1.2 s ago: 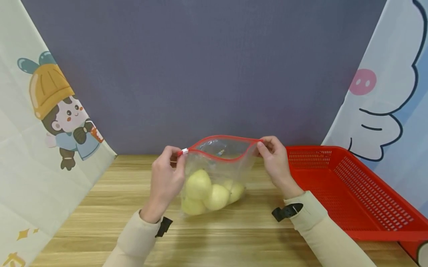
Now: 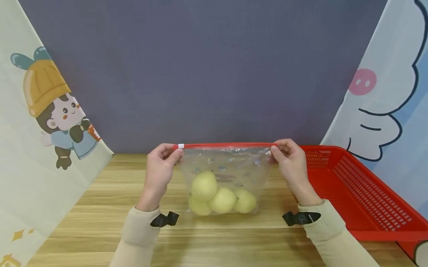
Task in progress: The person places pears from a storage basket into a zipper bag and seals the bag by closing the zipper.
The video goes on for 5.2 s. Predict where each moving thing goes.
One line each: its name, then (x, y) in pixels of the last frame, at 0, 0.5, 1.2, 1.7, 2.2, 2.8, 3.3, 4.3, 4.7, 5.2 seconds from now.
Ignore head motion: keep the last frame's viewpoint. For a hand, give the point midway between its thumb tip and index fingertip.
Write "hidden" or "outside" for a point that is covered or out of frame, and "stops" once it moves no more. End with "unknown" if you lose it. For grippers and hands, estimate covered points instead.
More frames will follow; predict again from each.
right hand: (275, 147) (277, 147) (271, 142) (229, 143) (196, 142) (185, 144) (185, 146) (191, 147) (196, 148) (200, 149)

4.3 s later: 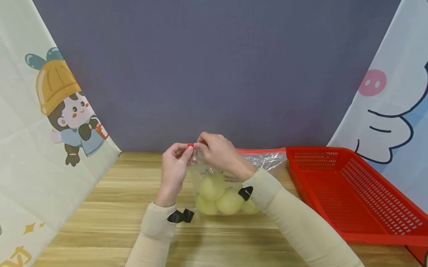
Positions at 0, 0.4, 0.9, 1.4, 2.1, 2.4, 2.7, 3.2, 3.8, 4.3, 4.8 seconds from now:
right hand: (197, 146) (203, 146) (206, 148) (210, 148) (216, 150) (218, 150) (221, 150) (226, 151) (233, 152) (237, 152) (243, 153)

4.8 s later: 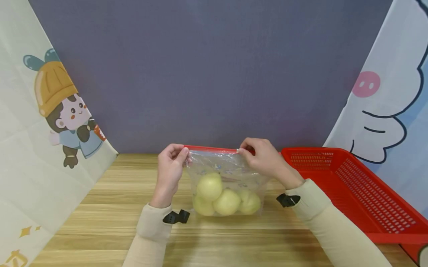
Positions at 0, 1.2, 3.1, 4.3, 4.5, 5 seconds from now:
right hand: (241, 154) (256, 154) (274, 151) (274, 148) (271, 154) (267, 150)

